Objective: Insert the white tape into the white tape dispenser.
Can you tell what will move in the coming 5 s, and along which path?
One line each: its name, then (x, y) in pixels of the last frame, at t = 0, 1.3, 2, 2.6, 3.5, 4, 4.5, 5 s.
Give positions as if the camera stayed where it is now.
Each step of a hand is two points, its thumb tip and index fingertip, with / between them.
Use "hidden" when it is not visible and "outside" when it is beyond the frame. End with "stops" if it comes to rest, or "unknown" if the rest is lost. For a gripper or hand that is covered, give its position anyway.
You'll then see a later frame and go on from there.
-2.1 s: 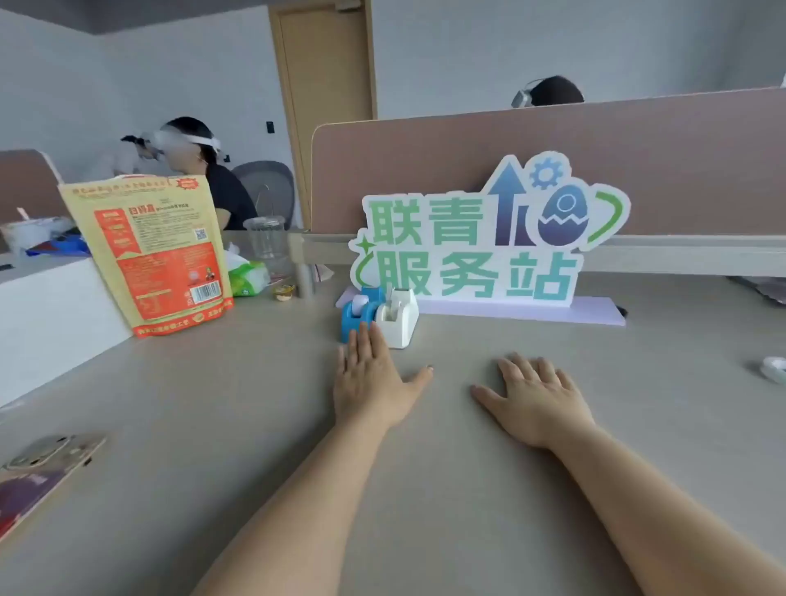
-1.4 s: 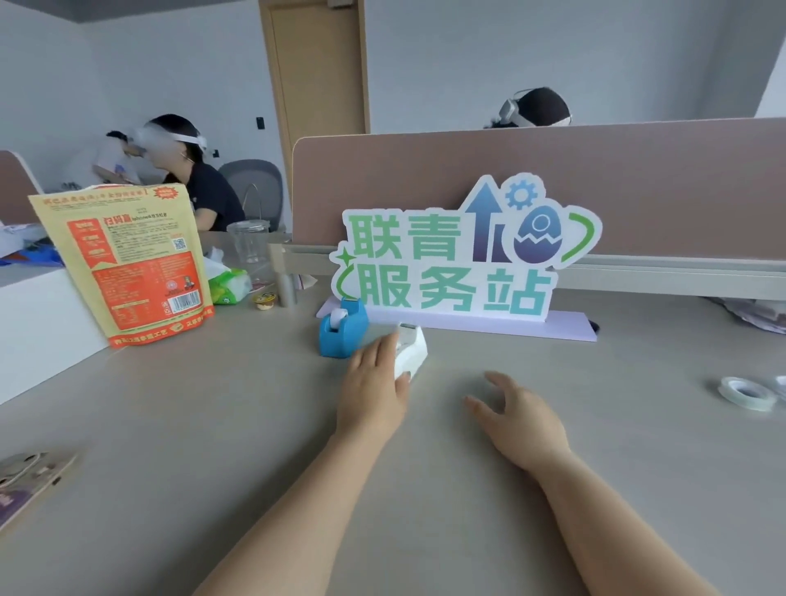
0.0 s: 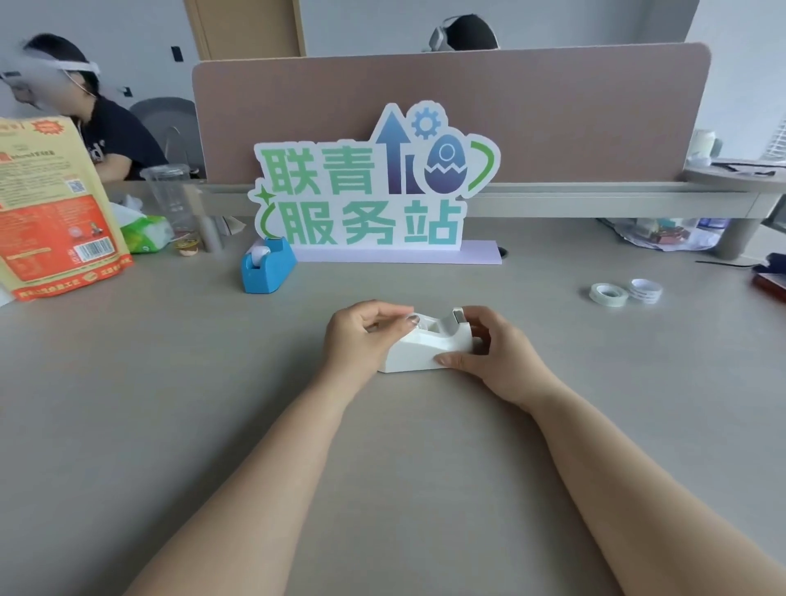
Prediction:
thin white tape ring: hidden (403, 300) (618, 346) (627, 348) (616, 340) (665, 315) stops
white tape roll: (608, 295) (608, 295) (608, 295) (608, 295) (608, 295) (608, 295) (606, 295) (568, 358)
small white plastic spindle: hidden (400, 303) (624, 347) (636, 349) (689, 328) (693, 299) (688, 299) (638, 329)
left hand: (415, 319)/(414, 309) (386, 297)/(395, 290) (609, 330)/(619, 329) (631, 340)/(633, 331) (610, 333)/(612, 320) (613, 296)/(590, 267) (623, 295)/(598, 259) (592, 382)/(572, 334)
right hand: (436, 361)/(449, 315) (431, 346)/(448, 302) (650, 349)/(634, 340) (652, 341)/(632, 336) (686, 325)/(685, 320) (695, 294)/(692, 291) (691, 294)/(684, 289) (640, 332)/(637, 315)

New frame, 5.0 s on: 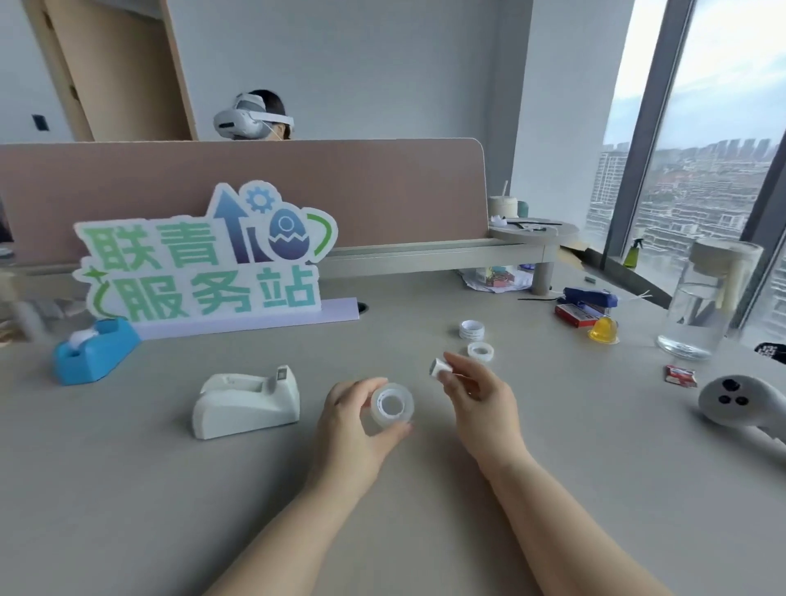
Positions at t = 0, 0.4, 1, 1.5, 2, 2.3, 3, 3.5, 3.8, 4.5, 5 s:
white tape roll: (392, 404) (355, 379) (368, 379) (366, 381) (369, 384) (367, 388) (371, 395) (374, 397) (374, 394) (373, 397) (364, 398)
small white plastic spindle: (440, 369) (388, 382) (379, 382) (375, 385) (376, 388) (374, 392) (374, 402) (375, 401) (375, 400) (374, 405) (366, 389)
left hand: (407, 425)/(387, 382) (363, 390)/(358, 374) (365, 396)/(371, 367) (364, 394)/(374, 366) (372, 393)/(390, 378) (370, 394)/(382, 378) (375, 392)/(383, 387) (372, 394)/(384, 387) (371, 394)/(380, 377) (379, 407)/(379, 387) (371, 404)/(361, 394)
right hand: (439, 371)/(439, 356) (390, 385)/(390, 369) (382, 386)/(379, 375) (380, 391)/(374, 379) (375, 395)/(365, 387) (384, 387)/(380, 368) (381, 397)/(375, 394) (382, 396)/(380, 395) (385, 394)/(382, 390) (385, 399)/(378, 389) (381, 394)/(378, 385)

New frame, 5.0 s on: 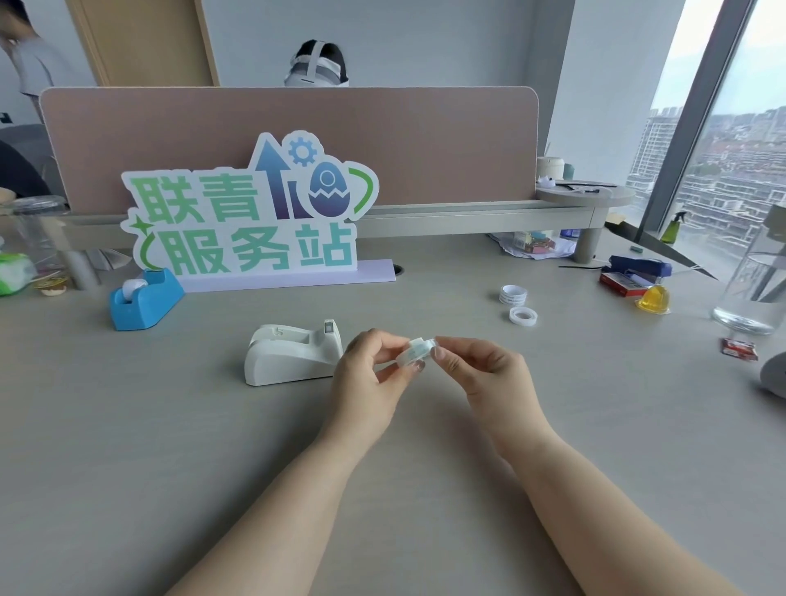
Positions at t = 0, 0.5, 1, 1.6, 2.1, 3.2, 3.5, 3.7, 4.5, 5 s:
white tape roll: (415, 353) (419, 354) (417, 352) (407, 351) (414, 356) (271, 321) (274, 330) stops
small white plastic spindle: (418, 344) (419, 344) (415, 343) (407, 342) (416, 347) (271, 323) (274, 333) stops
left hand: (421, 360)/(412, 348) (419, 358)/(412, 348) (414, 356)/(409, 347) (406, 355)/(401, 347) (414, 360)/(410, 351) (275, 355)/(243, 312) (273, 355)/(257, 321) (269, 352)/(258, 321) (265, 352)/(258, 320) (254, 343)/(259, 318)
right hand: (434, 349)/(430, 340) (438, 352)/(436, 356) (442, 347)/(438, 355) (458, 333)/(444, 344) (440, 347)/(436, 354) (270, 309)/(273, 305) (272, 316)/(277, 313) (278, 312)/(275, 311) (282, 315)/(283, 315) (277, 316)/(275, 311)

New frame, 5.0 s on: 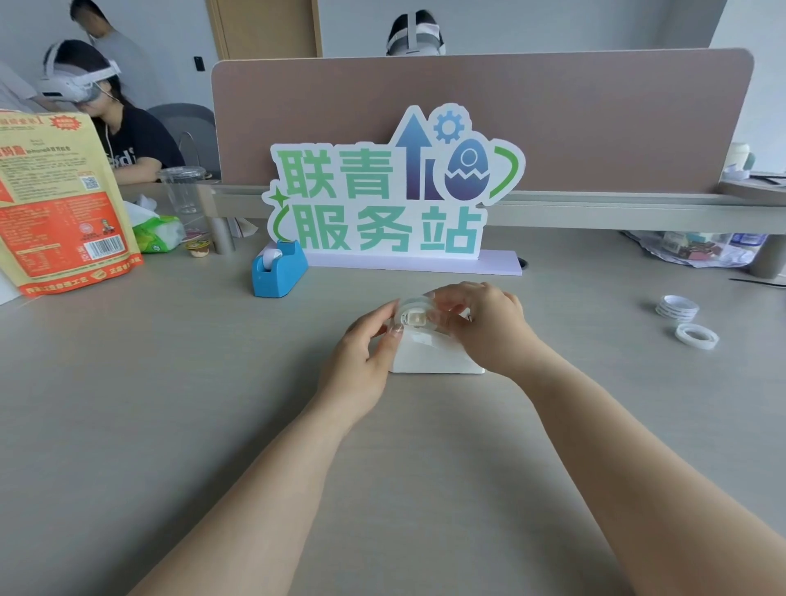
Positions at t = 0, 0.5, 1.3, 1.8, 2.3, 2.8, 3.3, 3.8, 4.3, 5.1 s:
left hand: (399, 328)/(402, 302) (395, 321)/(397, 310) (424, 340)/(408, 308) (418, 342)/(407, 309) (418, 344)/(408, 309) (410, 332)/(405, 305) stops
right hand: (426, 303)/(420, 297) (427, 308)/(418, 302) (429, 311)/(419, 303) (435, 313)/(430, 307) (432, 301)/(439, 317) (458, 300)/(462, 313) (496, 305)/(500, 317) (500, 310)/(507, 323) (493, 325)/(498, 340) (503, 365)/(459, 331)

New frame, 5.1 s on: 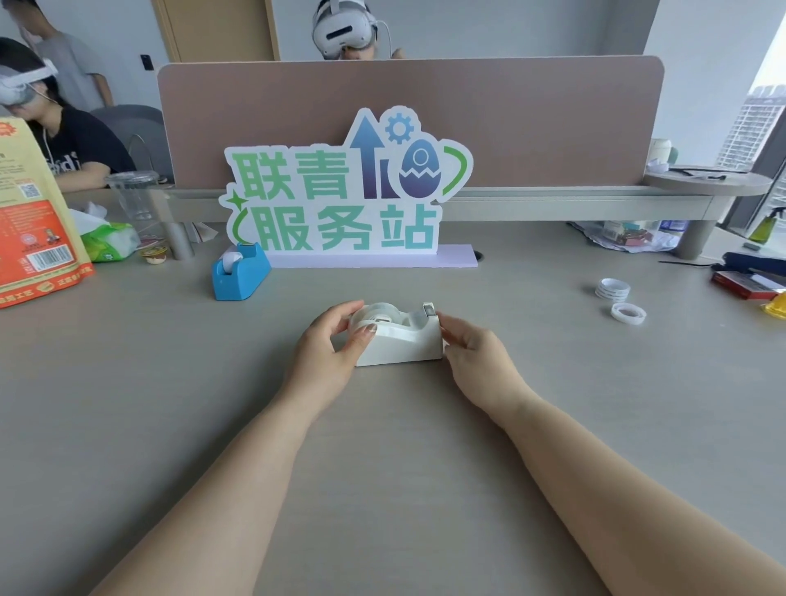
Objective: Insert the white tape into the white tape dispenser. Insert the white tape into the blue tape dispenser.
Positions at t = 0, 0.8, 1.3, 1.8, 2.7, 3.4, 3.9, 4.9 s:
white tape dispenser: (398, 340) (398, 339) (375, 332) (327, 286) (322, 278) stops
blue tape dispenser: (241, 275) (241, 275) (241, 275) (241, 275) (258, 318) (464, 380) (472, 379) (462, 378)
white tape roll: (379, 316) (379, 317) (372, 323) (323, 273) (320, 266) stops
wide translucent tape ring: (231, 261) (231, 261) (231, 261) (231, 261) (245, 305) (447, 354) (454, 352) (445, 346)
left hand: (372, 325)/(365, 299) (374, 327)/(362, 304) (334, 341)/(327, 319) (263, 290)/(204, 278) (258, 333)/(231, 321) (438, 403)/(423, 336) (462, 345)/(466, 341) (439, 339)/(443, 333)
right hand: (457, 349)/(416, 321) (462, 364)/(432, 355) (355, 362)/(391, 352) (316, 300)/(343, 283) (327, 367)/(365, 286) (499, 400)/(494, 351) (501, 395)/(497, 345) (493, 391)/(493, 342)

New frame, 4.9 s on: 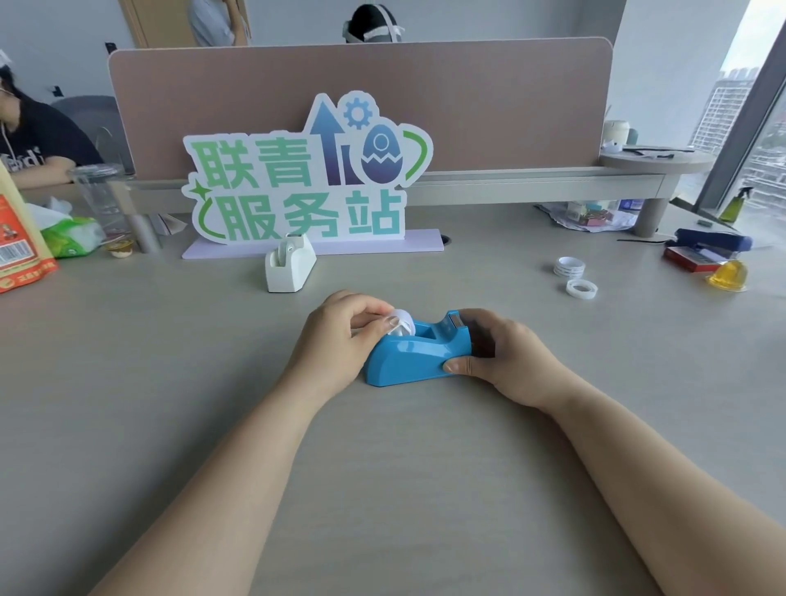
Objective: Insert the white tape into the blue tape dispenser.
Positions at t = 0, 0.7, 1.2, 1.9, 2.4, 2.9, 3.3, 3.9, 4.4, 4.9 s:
blue tape dispenser: (418, 354) (410, 336) stops
wide white tape roll: (570, 268) (570, 268) (570, 268) (570, 268) (570, 268) (570, 268) (568, 264) (546, 316) (537, 338) (536, 338)
wide translucent tape ring: (400, 324) (521, 327) (586, 315) (579, 313) (590, 310) (599, 304) stops
small white plastic spindle: (403, 328) (523, 332) (591, 319) (597, 320) (641, 282) (635, 259) (629, 259) (602, 298) (559, 338) (557, 339)
left hand: (391, 317)/(396, 311) (521, 317)/(523, 312) (586, 308)/(584, 310) (589, 308)/(576, 310) (607, 301)/(594, 304) (579, 263)/(558, 254) (589, 263)/(564, 259) (563, 324)/(541, 305) (540, 348)/(539, 316) (539, 348)/(533, 316)
right hand: (446, 364)/(447, 318) (573, 330)/(560, 327) (592, 325)/(590, 317) (596, 330)/(596, 321) (642, 285)/(641, 286) (638, 262)/(639, 256) (632, 262)/(631, 256) (600, 303)/(602, 296) (560, 349)/(554, 332) (562, 347)/(551, 332)

